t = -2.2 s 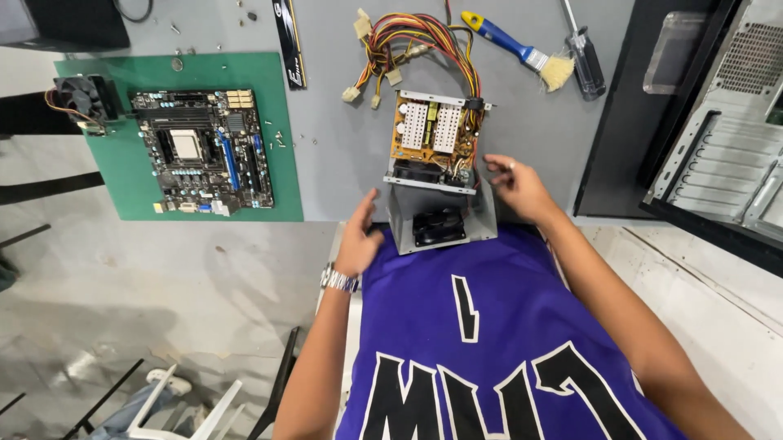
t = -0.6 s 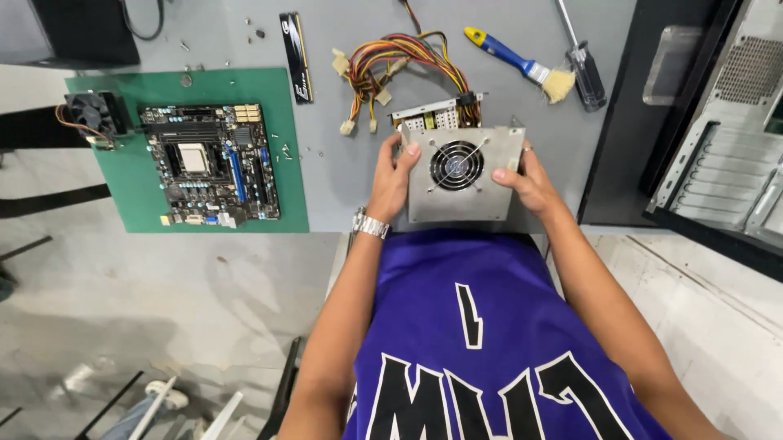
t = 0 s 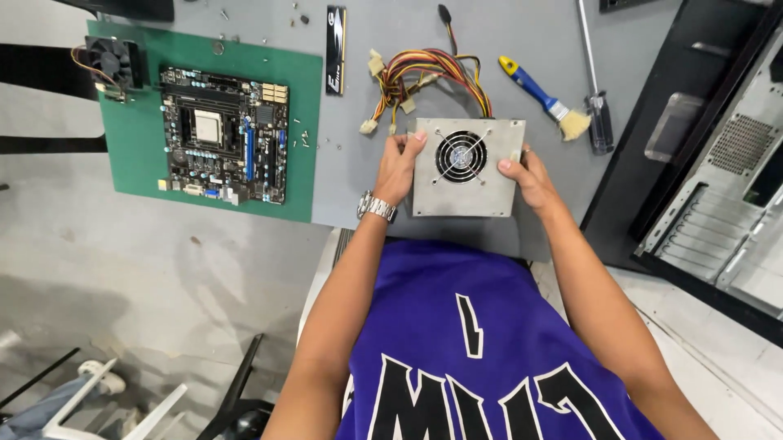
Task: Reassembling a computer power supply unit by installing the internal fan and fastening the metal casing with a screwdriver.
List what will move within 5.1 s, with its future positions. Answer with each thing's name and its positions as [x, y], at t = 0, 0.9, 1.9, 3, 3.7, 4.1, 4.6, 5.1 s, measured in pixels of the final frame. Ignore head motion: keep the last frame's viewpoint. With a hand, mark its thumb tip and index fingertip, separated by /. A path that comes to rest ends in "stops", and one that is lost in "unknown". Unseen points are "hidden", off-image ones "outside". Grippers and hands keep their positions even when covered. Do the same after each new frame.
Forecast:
grey metal power supply cover with fan: [466, 167] [466, 163] [464, 158] [456, 154] [475, 148] [476, 157] [490, 165] [494, 164]
power supply unit with coloured cables: [465, 156] [458, 185] [469, 203] [434, 239] [457, 215] [453, 234] [458, 244] [470, 228]
left hand: [424, 134]/[410, 141] [421, 135]/[414, 149] [410, 124]/[424, 144] [419, 129]/[412, 131] [424, 129]/[426, 128] [447, 147]/[444, 137] [476, 173]/[460, 108] [475, 171]/[460, 119]
right hand: [496, 160]/[505, 143] [492, 158]/[501, 153] [490, 151]/[496, 153] [484, 135]/[472, 141] [499, 140]/[483, 147] [517, 144]/[491, 156] [532, 142]/[495, 156] [528, 139]/[497, 150]

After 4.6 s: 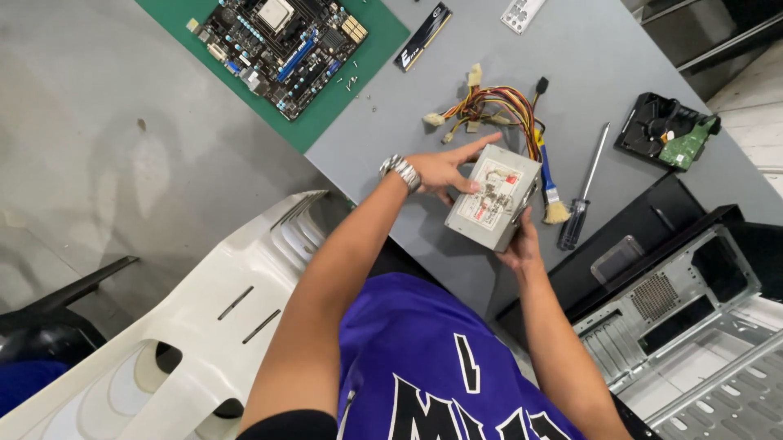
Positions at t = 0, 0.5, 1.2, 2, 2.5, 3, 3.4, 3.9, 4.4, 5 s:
grey metal power supply cover with fan: [494, 197] [493, 202] [493, 192] [510, 200] [491, 188] [486, 193] [486, 191] [484, 191] [485, 187] [490, 189]
power supply unit with coloured cables: [494, 191] [493, 196] [490, 186] [511, 192] [491, 182] [487, 185] [487, 185] [484, 185] [486, 181] [491, 183]
left hand: [484, 192]/[499, 138] [477, 197]/[487, 152] [500, 189]/[466, 139] [487, 170]/[475, 152] [519, 181]/[479, 135] [518, 173]/[478, 132] [514, 170]/[476, 134] [513, 172]/[474, 134] [498, 204]/[465, 151] [494, 202]/[469, 151]
right hand: [534, 199]/[495, 198] [532, 196]/[498, 195] [519, 186]/[507, 196] [532, 207]/[563, 203] [476, 204]/[526, 177] [505, 187]/[519, 172] [485, 216]/[520, 176] [485, 218]/[509, 192] [478, 230]/[505, 198] [470, 231]/[502, 196]

